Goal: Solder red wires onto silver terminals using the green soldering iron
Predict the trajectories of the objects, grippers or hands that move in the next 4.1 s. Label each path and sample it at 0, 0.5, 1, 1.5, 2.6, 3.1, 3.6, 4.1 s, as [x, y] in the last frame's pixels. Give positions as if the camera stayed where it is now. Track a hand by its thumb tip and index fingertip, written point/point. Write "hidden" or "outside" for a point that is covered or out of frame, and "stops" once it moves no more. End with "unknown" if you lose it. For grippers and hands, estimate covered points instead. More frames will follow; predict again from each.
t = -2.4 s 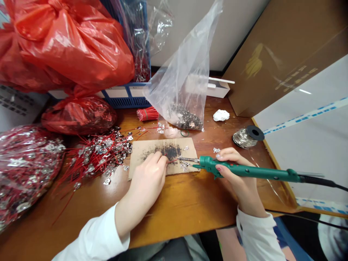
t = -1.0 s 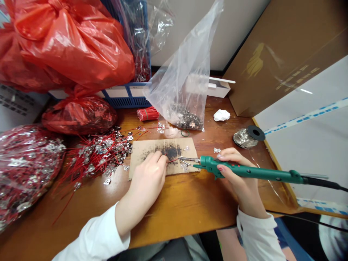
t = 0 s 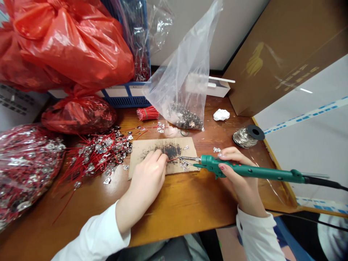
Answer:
green soldering iron: [246, 170] [250, 169] [250, 164] [255, 163] [253, 161] [254, 161] [255, 162] [251, 166]
red wire with silver terminal: [170, 160] [170, 159] [171, 158] [170, 156] [168, 154] [166, 152] [166, 152] [170, 162]
left hand: [164, 161]/[165, 164] [164, 159]/[165, 161] [165, 158]/[166, 161] [163, 156]/[165, 160] [158, 155]/[161, 159] [156, 153]/[158, 157] [157, 152]/[158, 157] [163, 160]/[164, 164]
right hand: [218, 163]/[220, 161] [224, 160]/[225, 158] [226, 155]/[226, 154] [237, 150]/[234, 149] [238, 149]/[234, 148] [239, 147]/[236, 147] [241, 147]/[238, 147] [229, 155]/[228, 154]

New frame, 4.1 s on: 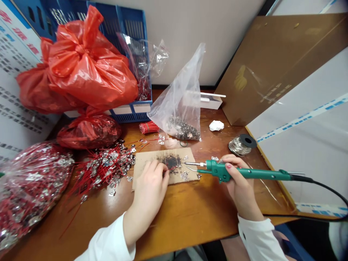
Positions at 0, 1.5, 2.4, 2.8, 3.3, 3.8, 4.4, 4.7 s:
green soldering iron: [245, 173] [238, 171] stops
right hand: [225, 163]/[224, 162] [217, 164]/[216, 163] stops

